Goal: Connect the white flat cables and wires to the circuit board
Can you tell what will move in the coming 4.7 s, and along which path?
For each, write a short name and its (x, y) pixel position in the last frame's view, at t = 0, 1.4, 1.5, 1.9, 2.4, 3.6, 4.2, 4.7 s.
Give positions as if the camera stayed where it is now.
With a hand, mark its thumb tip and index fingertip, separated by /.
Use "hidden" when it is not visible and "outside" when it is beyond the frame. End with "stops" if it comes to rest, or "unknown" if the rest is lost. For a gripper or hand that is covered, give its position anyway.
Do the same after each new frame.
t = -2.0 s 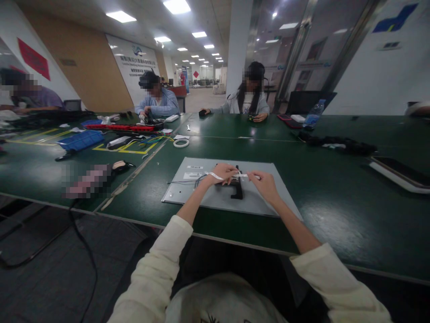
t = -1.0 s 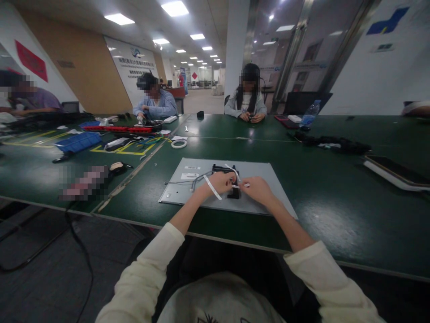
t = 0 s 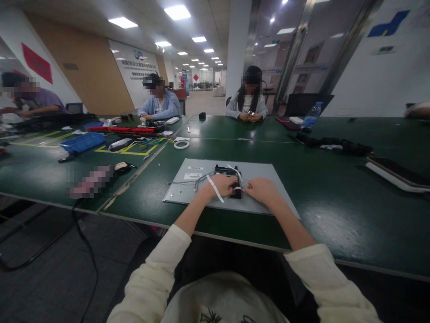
white flat strip: (215, 188) (213, 187) (213, 188) (212, 187) (205, 181) stops
left hand: (231, 189)/(233, 183) (225, 188)/(225, 187) (225, 189)/(225, 188) (225, 189)/(225, 188) (220, 174)/(215, 172) (209, 169)/(208, 170) (211, 174)/(208, 173) (213, 170)/(211, 170)
right hand: (247, 187)/(251, 190) (253, 186)/(257, 192) (252, 186)/(257, 192) (253, 185)/(257, 191) (253, 183)/(257, 189) (253, 182)/(253, 173) (253, 181)/(253, 173) (247, 177)/(244, 166)

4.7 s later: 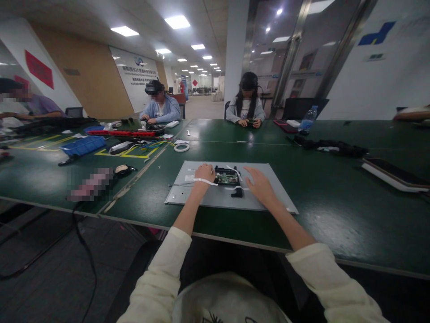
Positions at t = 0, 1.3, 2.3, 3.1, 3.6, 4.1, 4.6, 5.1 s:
white flat strip: (205, 181) (216, 165) (210, 175) stops
left hand: (213, 171)/(212, 172) (208, 158)/(213, 169) (208, 167)/(209, 170) (209, 170)/(209, 171) (210, 169)/(208, 169) (209, 168)/(209, 169) (209, 169)/(210, 168) (210, 172)/(212, 170)
right hand: (247, 178)/(244, 167) (221, 168)/(220, 166) (211, 181)/(209, 180) (210, 185)/(209, 186) (210, 182)/(206, 181) (212, 183)/(209, 183) stops

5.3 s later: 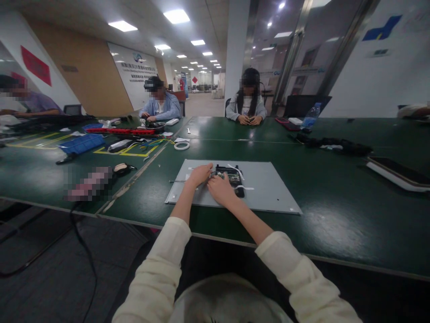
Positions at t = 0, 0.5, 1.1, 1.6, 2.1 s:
grey metal display panel: (230, 186) (230, 186) (229, 184) (253, 177) (303, 181)
circuit board in black bracket with wires: (230, 177) (230, 177) (229, 176) (245, 166) (293, 170)
white flat strip: (245, 188) (245, 188) (244, 186) (254, 178) (297, 184)
white flat strip: (210, 176) (209, 176) (209, 175) (228, 163) hidden
left hand: (211, 172)/(212, 170) (208, 169)/(208, 163) (202, 161)/(202, 153) (203, 162)/(202, 157) (206, 164)/(204, 159)
right hand: (209, 184)/(209, 186) (204, 197)/(207, 193) (210, 206)/(203, 191) (219, 180)/(219, 172) (257, 168)/(260, 165)

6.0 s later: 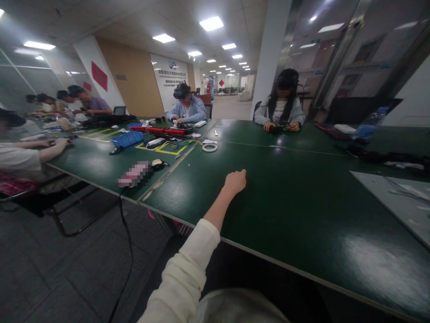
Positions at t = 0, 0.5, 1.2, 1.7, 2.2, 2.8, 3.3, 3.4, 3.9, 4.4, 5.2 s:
circuit board in black bracket with wires: hidden hidden (277, 180) (261, 183) (267, 181) (269, 183) (274, 182) (274, 182) (270, 183) (271, 182) (274, 180)
white flat strip: hidden hidden (284, 194) (270, 197) (275, 195) (276, 195) (279, 194) stops
white flat strip: hidden hidden (256, 177) hidden hidden hidden (242, 163) (240, 163) (248, 172) (248, 173) (250, 175)
left hand: (246, 178)/(245, 176) (247, 178)/(247, 177) (239, 170)/(238, 169) (242, 170)/(242, 169) (249, 173)/(249, 171) (247, 183)/(248, 184) (239, 169)/(240, 168) (237, 169)/(238, 167) (243, 174)/(245, 170) (252, 178)/(250, 179) (251, 173)/(251, 179)

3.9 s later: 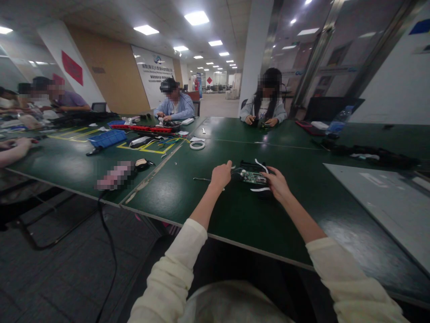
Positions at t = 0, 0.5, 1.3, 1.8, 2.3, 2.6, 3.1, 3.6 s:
circuit board in black bracket with wires: (253, 178) (254, 176) (257, 175) (250, 176) (263, 167) (253, 171) (251, 171) (247, 169)
white flat strip: (260, 189) (260, 189) (263, 188) (255, 190) (262, 178) (255, 183) stops
white flat strip: (232, 168) (233, 169) (234, 171) (229, 171) (244, 158) (231, 164) (230, 164) (227, 164)
left hand: (228, 170)/(230, 166) (236, 174)/(235, 175) (235, 169)/(235, 175) (230, 169)/(229, 173) (248, 169)/(248, 179) (248, 168)/(253, 172) (246, 169)/(248, 170) (242, 167)/(244, 169)
right hand: (262, 174)/(266, 167) (263, 173)/(268, 166) (265, 172)/(269, 165) (261, 174)/(264, 166) (274, 170)/(280, 165) (263, 170)/(267, 164) (263, 171)/(264, 170) (263, 172)/(263, 173)

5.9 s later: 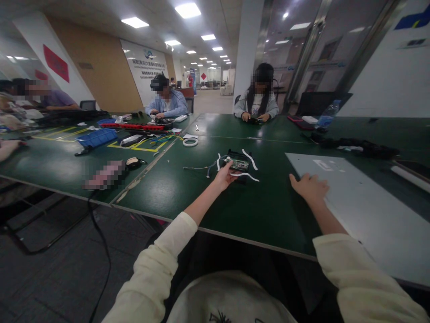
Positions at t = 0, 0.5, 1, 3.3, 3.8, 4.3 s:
grey metal display panel: (353, 205) (344, 205) (334, 206) (300, 211) (273, 196) (269, 194)
white flat strip: (246, 175) (243, 174) (245, 176) (247, 179) (241, 180) (241, 183)

